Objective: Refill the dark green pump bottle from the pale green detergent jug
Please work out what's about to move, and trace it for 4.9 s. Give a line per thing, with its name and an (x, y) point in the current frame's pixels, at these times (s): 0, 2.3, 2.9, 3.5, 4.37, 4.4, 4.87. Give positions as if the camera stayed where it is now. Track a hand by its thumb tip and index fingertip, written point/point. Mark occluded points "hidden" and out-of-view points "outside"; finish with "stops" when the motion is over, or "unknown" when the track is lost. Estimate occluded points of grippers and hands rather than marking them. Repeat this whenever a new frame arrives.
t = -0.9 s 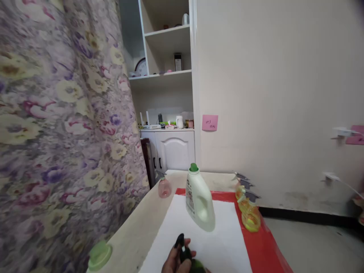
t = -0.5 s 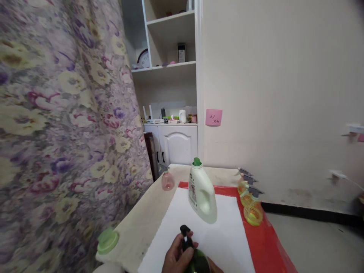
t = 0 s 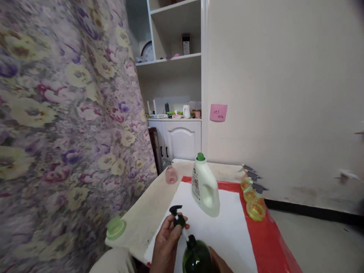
dark green bottle: (197, 259) (187, 231) (181, 225) (185, 221) (179, 231) stops
black pump head with tube: (179, 219) (169, 204) (164, 204) stops
pale green detergent jug: (205, 187) (205, 187) (204, 186) (203, 187) (222, 231) (222, 233) (230, 239)
left hand: (180, 223)/(179, 215) (167, 211)/(172, 202) (183, 226)/(187, 211) (186, 228)/(192, 216) (183, 225)/(189, 218) stops
right hand: (204, 254)/(193, 251) (186, 251)/(198, 222) (209, 191)/(214, 188) (207, 182)/(211, 195) (213, 215)/(225, 226) (213, 218)/(225, 228) (223, 240)/(232, 242)

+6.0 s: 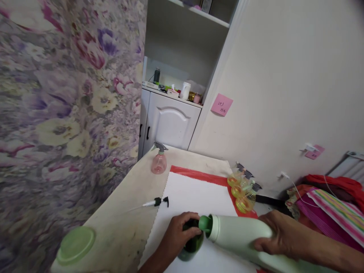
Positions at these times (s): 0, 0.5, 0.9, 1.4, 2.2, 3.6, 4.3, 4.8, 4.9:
pale green detergent jug: (256, 243) (257, 243) (258, 243) (260, 242) (262, 242) (265, 243) stops
right hand: (256, 244)/(263, 244) (256, 242)/(264, 241) (257, 242)/(265, 243) (256, 241)/(262, 238) stops

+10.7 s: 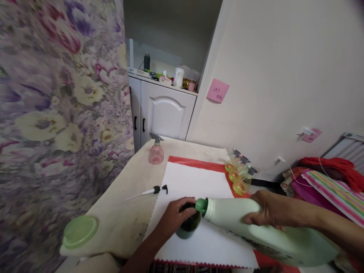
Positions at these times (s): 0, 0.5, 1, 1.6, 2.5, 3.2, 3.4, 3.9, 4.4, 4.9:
pale green detergent jug: (263, 228) (263, 226) (263, 224) (264, 222) (265, 221) (264, 221) (264, 221) (265, 220) (264, 221) (265, 224)
right hand: (247, 222)/(255, 220) (248, 221)/(257, 221) (249, 219)/(255, 217) (246, 217)/(257, 214) (247, 217)/(259, 216) (247, 217)/(261, 217) (247, 217)/(262, 218) (246, 216)/(258, 217) (245, 216)/(257, 214) (248, 220)/(257, 217)

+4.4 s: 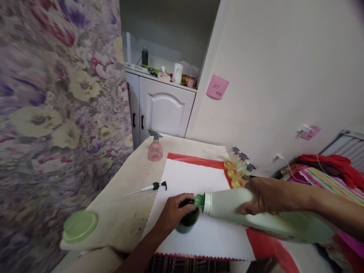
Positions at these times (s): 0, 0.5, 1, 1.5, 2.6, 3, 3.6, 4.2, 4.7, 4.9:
dark green bottle: (188, 216) (188, 216) (186, 217) (187, 202) (187, 202) (197, 206) (205, 217) (205, 218) (205, 216) (210, 220)
black pump head with tube: (155, 186) (155, 186) (155, 186) (155, 186) (153, 187) (155, 186) (164, 180) (223, 189) (214, 206) (216, 207)
pale green detergent jug: (261, 215) (261, 218) (248, 216) (200, 160) stops
left hand: (195, 207)/(198, 201) (195, 206)/(197, 200) (192, 207)/(195, 200) (191, 195)/(193, 189) (150, 191)/(153, 185) (151, 190)/(155, 189) (168, 183)/(164, 177) (223, 192)/(213, 182) (219, 211)/(210, 201) (219, 211)/(212, 199)
right hand: (243, 210)/(254, 209) (245, 214)/(254, 212) (243, 203)/(245, 204) (219, 151)/(215, 165) (183, 216)/(192, 190) (192, 220)/(200, 194) (202, 232)/(211, 205) (202, 233)/(211, 203) (201, 227)/(210, 202) (208, 239)/(213, 204)

